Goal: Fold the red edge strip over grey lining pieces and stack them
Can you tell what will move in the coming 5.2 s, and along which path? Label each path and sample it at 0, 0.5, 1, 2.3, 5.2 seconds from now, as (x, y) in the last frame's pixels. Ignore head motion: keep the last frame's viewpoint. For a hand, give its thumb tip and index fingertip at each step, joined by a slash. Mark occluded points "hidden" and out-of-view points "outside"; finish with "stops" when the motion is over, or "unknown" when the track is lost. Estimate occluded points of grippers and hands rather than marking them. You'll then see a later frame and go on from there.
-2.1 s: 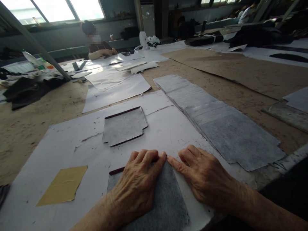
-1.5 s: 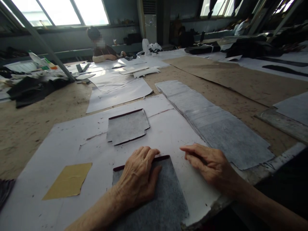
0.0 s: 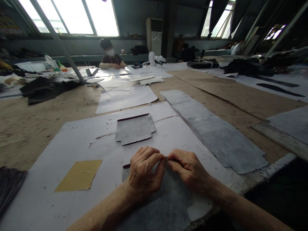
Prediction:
left hand: (162, 159)/(165, 160) (162, 159)/(168, 159) (167, 159)/(172, 157) (169, 151)/(164, 161) (126, 160)/(131, 163)
right hand: (170, 161)/(171, 168) (173, 162)/(173, 168) (174, 160)/(177, 168) (172, 160)/(180, 172) unknown

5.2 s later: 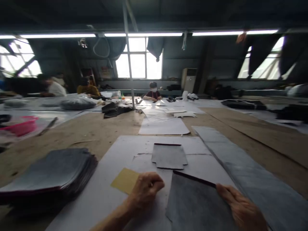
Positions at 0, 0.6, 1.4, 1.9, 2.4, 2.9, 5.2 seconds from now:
grey lining piece with red edge: hidden (195, 191) (171, 161) (170, 157) stops
grey lining piece with red edge: (274, 202) (274, 202) (274, 202) (274, 202) (274, 202) (274, 202) outside
left hand: (164, 181)/(166, 187) (169, 184)/(164, 177) (162, 157)/(161, 161) (157, 152)/(156, 156) (157, 152)/(154, 153) (170, 152)/(167, 149) (196, 162)/(204, 184)

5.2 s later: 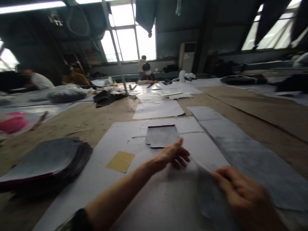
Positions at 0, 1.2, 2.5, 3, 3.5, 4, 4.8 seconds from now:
grey lining piece with red edge: (214, 196) (174, 189) (180, 186) (183, 185) (183, 185) (184, 185) (184, 188)
left hand: (187, 139)/(195, 159) (164, 165)/(174, 166) (172, 161)/(179, 159) (178, 168)/(188, 165) (174, 174)/(190, 167) (176, 176)/(191, 165) (177, 178)/(194, 166)
right hand: (217, 171)/(210, 174) (186, 165)/(181, 168) (184, 172)/(182, 173) (209, 173)/(198, 168) (206, 175)/(194, 170) (205, 176)/(194, 171) (208, 167)/(202, 164)

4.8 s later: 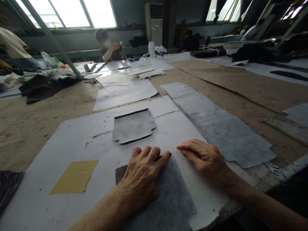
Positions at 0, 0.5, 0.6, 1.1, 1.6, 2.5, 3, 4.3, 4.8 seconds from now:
grey lining piece with red edge: (156, 198) (152, 206) (153, 206) (150, 204) (143, 206) (136, 207) (131, 205) (137, 200) (131, 183)
left hand: (153, 172)/(170, 152) (148, 163)/(149, 145) (138, 167)/(143, 155) (126, 168)/(139, 165) (128, 173)/(137, 167) (116, 179)/(127, 170) (106, 196)/(120, 190) (110, 181)/(120, 178) (115, 172)/(120, 178)
right hand: (184, 149)/(177, 149) (176, 163)/(165, 160) (178, 160)/(165, 158) (171, 144)/(159, 144) (151, 161)/(145, 164) (137, 173)/(135, 176) (130, 172)/(126, 174) (139, 164)/(136, 168) (142, 162)/(143, 168)

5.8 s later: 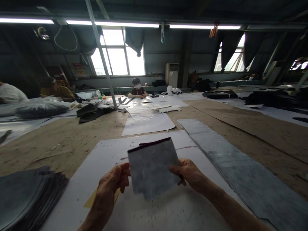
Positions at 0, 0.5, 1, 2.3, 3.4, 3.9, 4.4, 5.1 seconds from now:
grey lining piece with red edge: (154, 168) (155, 154) stops
grey lining piece with red edge: (265, 189) (265, 189) (265, 189) (265, 189) (254, 192) (239, 199) (221, 208) outside
left hand: (125, 167)/(131, 171) (142, 159)/(141, 168) (142, 161)/(141, 169) (162, 181)/(163, 178) (241, 195)/(238, 186) (242, 199)/(234, 185) (191, 157)/(204, 186) (161, 194)/(170, 183)
right hand: (169, 168)/(173, 173) (170, 157)/(174, 162) (172, 153)/(174, 158) (252, 188)/(253, 195) (255, 183)/(261, 191) unknown

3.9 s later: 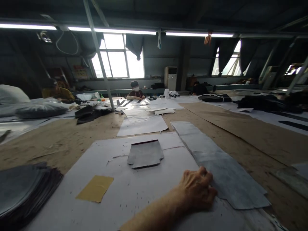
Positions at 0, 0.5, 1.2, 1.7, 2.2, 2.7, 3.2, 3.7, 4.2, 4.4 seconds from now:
grey lining piece with red edge: (221, 196) (200, 203) (164, 224) (163, 227) (163, 230) (161, 229) (159, 226) (159, 225) (159, 230) (160, 229)
left hand: (216, 192)/(212, 181) (173, 155)/(184, 181) (146, 188)/(155, 179) (150, 181)/(159, 183) (150, 185)/(158, 187) (150, 184)/(158, 187) (149, 184)/(159, 185) (149, 183)/(159, 185) (145, 180)/(152, 180) (138, 181)/(148, 181)

